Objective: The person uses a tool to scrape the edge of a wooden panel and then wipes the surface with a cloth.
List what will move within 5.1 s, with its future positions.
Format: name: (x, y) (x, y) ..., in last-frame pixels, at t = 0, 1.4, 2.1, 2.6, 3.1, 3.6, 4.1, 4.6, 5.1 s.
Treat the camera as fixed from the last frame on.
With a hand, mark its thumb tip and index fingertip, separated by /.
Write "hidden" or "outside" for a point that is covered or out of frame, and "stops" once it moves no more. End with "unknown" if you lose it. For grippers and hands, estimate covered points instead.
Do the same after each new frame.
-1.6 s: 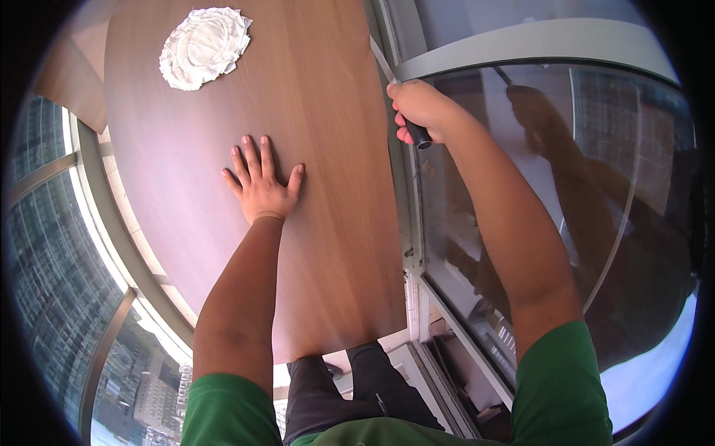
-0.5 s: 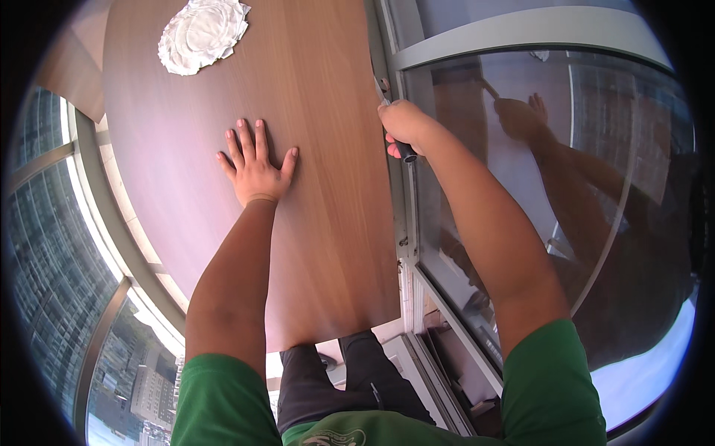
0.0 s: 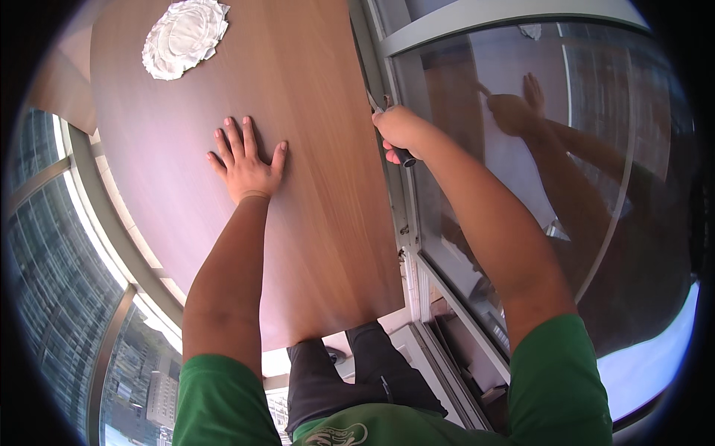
metal file with black handle: (385, 122) (383, 114) (385, 125) (388, 88) (383, 92) (388, 118) (390, 120) (397, 159) (398, 175)
right hand: (376, 114)/(384, 129) (376, 105)/(381, 124) (376, 116)/(381, 134) (382, 90)/(382, 106) (375, 92)/(381, 109) (382, 111)/(388, 129) (381, 123)/(388, 140) (394, 159)/(397, 178) (391, 168)/(393, 183)

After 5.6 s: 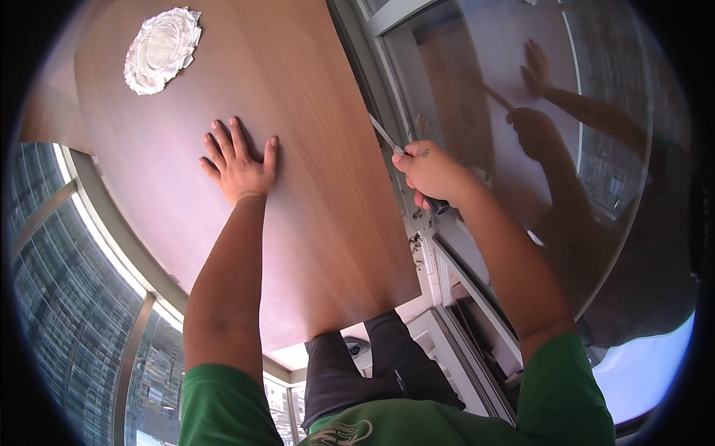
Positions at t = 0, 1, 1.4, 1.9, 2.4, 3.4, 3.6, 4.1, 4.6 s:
metal file with black handle: (402, 156) (411, 205) (422, 255) (440, 326) (436, 363) (446, 370) (445, 381) (428, 371) (367, 401)
right hand: (391, 141)/(397, 160) (402, 197)/(405, 204) (414, 253)/(418, 252) (436, 343)/(441, 339) (431, 372)/(434, 373) (439, 379)/(444, 380) (443, 388)/(449, 390) (438, 381)/(441, 381) (392, 410)/(391, 408)

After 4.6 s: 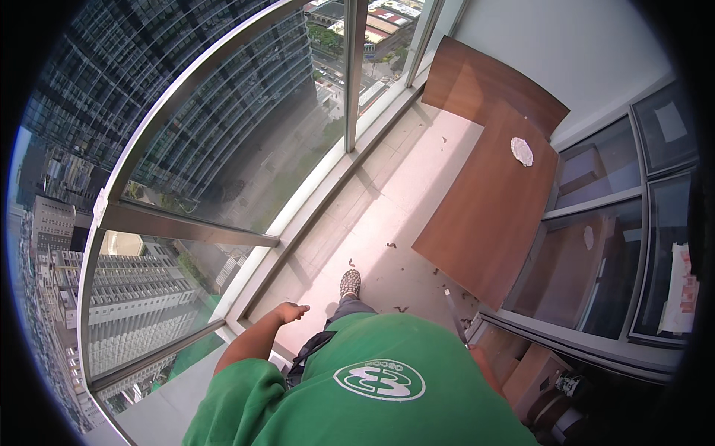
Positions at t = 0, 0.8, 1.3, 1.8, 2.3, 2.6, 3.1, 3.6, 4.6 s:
metal file with black handle: (458, 323) (453, 283) (450, 274) (435, 268) (469, 275) (459, 288) (466, 292) (481, 294) (467, 301)
left hand: (309, 307)/(302, 314) (311, 335)/(324, 344) (311, 335)/(326, 348) (312, 349)/(323, 361) (308, 338)/(320, 352) (304, 337)/(315, 349) (304, 331)/(314, 342) (301, 338)/(309, 355) (300, 331)/(301, 334)
right hand: (459, 354)/(458, 353) (444, 324)/(447, 324) (449, 318)/(453, 321) (438, 307)/(441, 306) (441, 318)/(444, 317) (441, 326)/(445, 325) (443, 337)/(446, 337) (442, 342)/(445, 342) (450, 333)/(453, 334)

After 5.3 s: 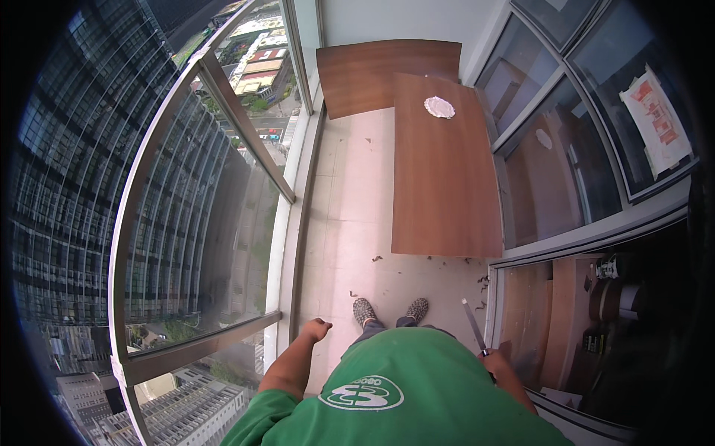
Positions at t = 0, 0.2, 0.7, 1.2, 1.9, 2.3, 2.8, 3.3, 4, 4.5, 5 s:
metal file with black handle: (478, 336) (475, 339) (488, 342) (499, 369) (488, 358) (500, 358) (488, 360) (497, 361) (488, 369) (471, 383) (486, 372)
left hand: (331, 324)/(324, 325) (328, 323)/(321, 322) (340, 317)/(330, 318) (351, 328)/(344, 327) (376, 333)/(365, 331) (368, 345)/(358, 344) (380, 340)/(370, 338) (429, 361)/(408, 356) unknown
right hand: (475, 359)/(479, 359) (470, 361)/(472, 362) (477, 364)/(480, 365) (485, 391)/(488, 392) (478, 383)/(478, 385) (491, 382)/(493, 385) (478, 387)/(478, 389) (487, 385)/(487, 385) (476, 382)/(478, 386) (455, 400)/(456, 406) (473, 385)/(474, 389)

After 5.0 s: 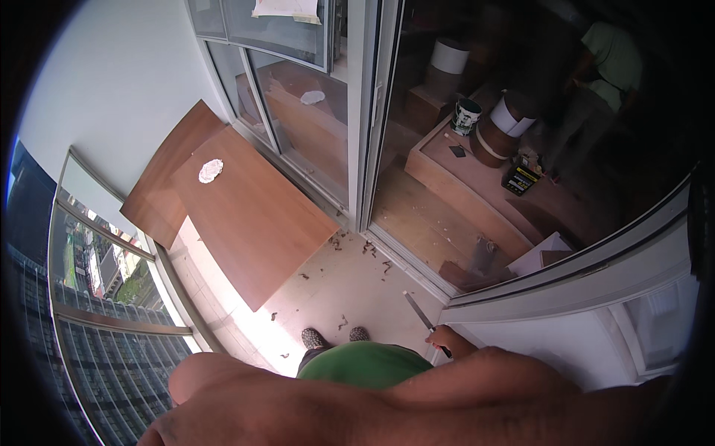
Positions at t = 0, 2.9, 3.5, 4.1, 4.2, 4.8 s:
metal file with black handle: (425, 320) (436, 332) (380, 313) (324, 320) (317, 319) (271, 315)
right hand: (424, 341)/(431, 341) (435, 341)/(435, 341) (380, 323)/(380, 318) (330, 334)/(333, 331) (322, 332)/(324, 328) (265, 326)/(269, 330)

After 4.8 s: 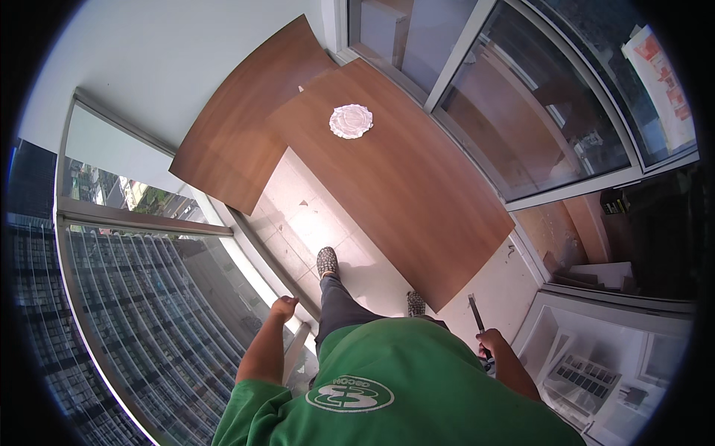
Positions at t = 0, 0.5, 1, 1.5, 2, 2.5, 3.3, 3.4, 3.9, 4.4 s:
metal file with black handle: (479, 326) (444, 323) (437, 251) (399, 253) (373, 194) (368, 191) (423, 138) (428, 125) (412, 95) (411, 92)
left hand: (297, 296)/(290, 300) (309, 179)/(304, 182) (300, 179)/(294, 180) (311, 90)/(311, 91) (318, 85)/(322, 85) (352, 56)/(352, 56) (359, 99)/(356, 86) stops
right hand: (476, 337)/(478, 340) (437, 336)/(439, 340) (425, 270)/(428, 273) (385, 268)/(388, 270) (357, 204)/(359, 205) (352, 196)/(354, 200) (416, 146)/(416, 153) (425, 132)/(426, 141) (417, 99)/(421, 108) (417, 95)/(420, 103)

